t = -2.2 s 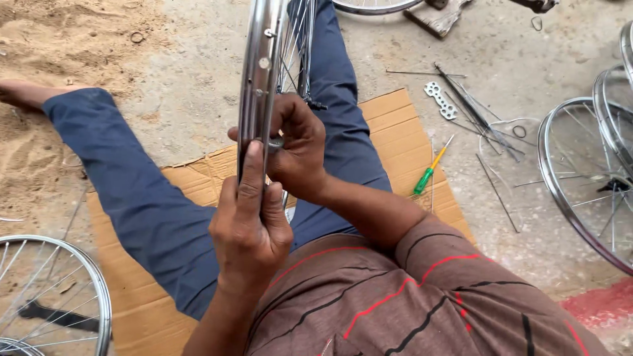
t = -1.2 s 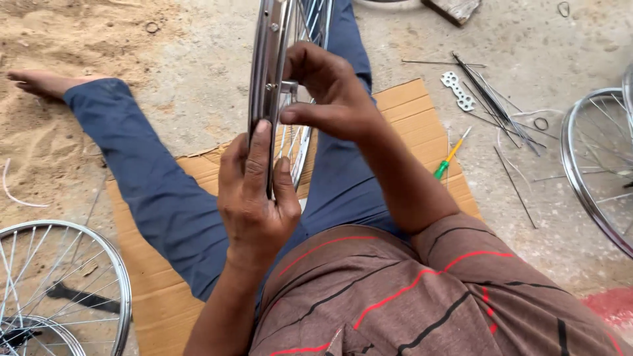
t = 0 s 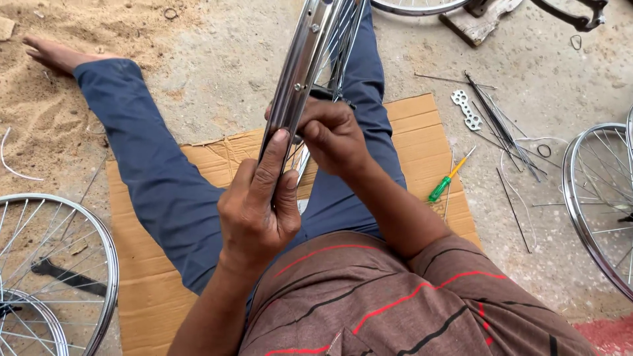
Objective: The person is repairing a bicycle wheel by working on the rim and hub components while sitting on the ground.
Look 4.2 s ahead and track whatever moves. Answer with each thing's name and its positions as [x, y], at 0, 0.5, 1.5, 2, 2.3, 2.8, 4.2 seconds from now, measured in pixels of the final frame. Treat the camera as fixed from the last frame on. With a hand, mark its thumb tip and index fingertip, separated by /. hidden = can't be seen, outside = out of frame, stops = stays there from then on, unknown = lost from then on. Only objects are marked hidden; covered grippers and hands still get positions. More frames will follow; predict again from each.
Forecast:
chrome spoked bicycle wheel: [315, 79] [309, 85] [317, 75] [320, 88] [308, 78] [314, 66] [299, 91]
round metal spoke key: hidden hidden [305, 138] [290, 120] [294, 112] [299, 100] [284, 122]
left hand: [290, 168]/[277, 132] [287, 168]/[274, 132] [297, 167]/[283, 132] [309, 168]/[246, 125] [301, 164]/[251, 122] [280, 181]/[267, 141] [256, 168]/[247, 123]
right hand: [311, 131]/[284, 119] [288, 145]/[270, 115] [287, 153]/[278, 112] [283, 130]/[300, 101] [311, 121]/[295, 108] [323, 104]/[316, 97] [288, 133]/[294, 115]

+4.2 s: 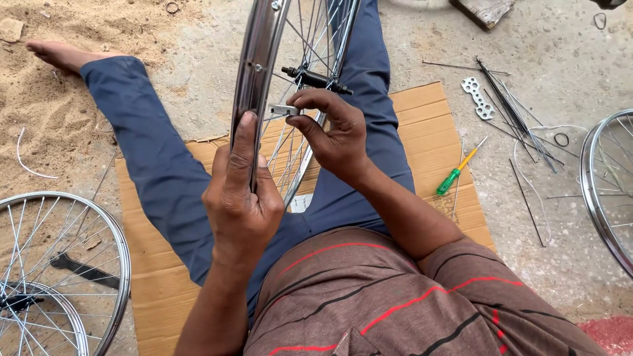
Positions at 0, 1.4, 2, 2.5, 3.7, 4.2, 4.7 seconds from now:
round metal spoke key: [285, 110] [278, 120] [291, 109] [276, 118] [297, 125] [308, 133] [316, 89]
left hand: [257, 158]/[242, 113] [254, 158]/[241, 120] [258, 160]/[243, 120] [267, 160]/[245, 122] [288, 157]/[268, 119] [307, 164]/[240, 127] [292, 163]/[269, 130]
right hand: [290, 120]/[295, 102] [272, 146]/[284, 99] [273, 128]/[291, 104] [275, 126]/[273, 102] [259, 131]/[260, 118] [297, 133]/[290, 98] [311, 118]/[313, 67]

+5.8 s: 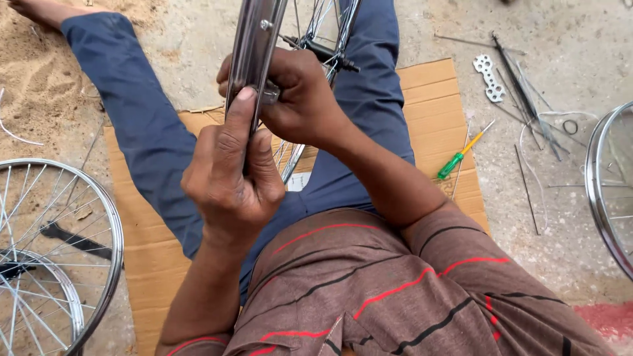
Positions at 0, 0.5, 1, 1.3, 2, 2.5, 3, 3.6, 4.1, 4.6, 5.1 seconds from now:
chrome spoked bicycle wheel: [292, 49] [275, 44] [298, 42] [311, 50] [311, 48] [303, 46] [316, 58] [318, 61] [316, 33] [311, 56] [321, 47]
round metal spoke key: [270, 93] [270, 90] [270, 86] [251, 103] [271, 104] [276, 109] [279, 124] [281, 131] [282, 91] [290, 110] [286, 117]
left hand: [261, 129]/[241, 95] [266, 138]/[185, 103] [258, 154]/[224, 119] [263, 152]/[228, 114] [271, 150]/[243, 111] [255, 141]/[229, 103] [235, 152]/[211, 115] [281, 177]/[261, 140] [273, 163]/[251, 134] [289, 164]/[262, 122] [286, 159]/[256, 123]
right hand: [245, 104]/[236, 73] [270, 117]/[252, 62] [274, 115]/[261, 68] [263, 107]/[241, 82] [233, 113]/[228, 85] [257, 112]/[285, 99] [262, 131]/[283, 117] [262, 140]/[259, 113] [292, 91]/[282, 70] [284, 114]/[281, 98] [298, 122]/[278, 106]

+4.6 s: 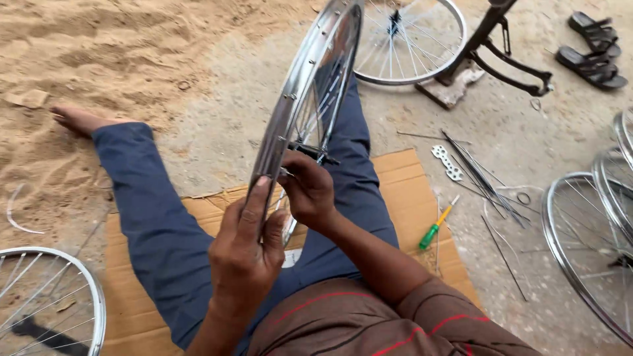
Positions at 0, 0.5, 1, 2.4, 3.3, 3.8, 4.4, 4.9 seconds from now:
chrome spoked bicycle wheel: [305, 133] [312, 128] [320, 127] [311, 130] [308, 127] [301, 132] stops
round metal spoke key: [285, 173] [284, 178] [290, 181] [293, 188] [270, 183] [258, 180] [273, 177] [277, 180]
left hand: [286, 213]/[267, 178] [284, 209]/[262, 180] [285, 209]/[275, 179] [292, 218]/[277, 186] [266, 218]/[252, 189] [256, 210]/[241, 182] [266, 205]/[253, 174] [274, 208]/[261, 178]
right hand: [280, 177]/[279, 164] [293, 181]/[277, 169] [262, 188]/[258, 166] [286, 195]/[263, 173] [278, 187]/[270, 174] [272, 189]/[258, 157] [248, 187]/[248, 177] [280, 171]/[266, 158]

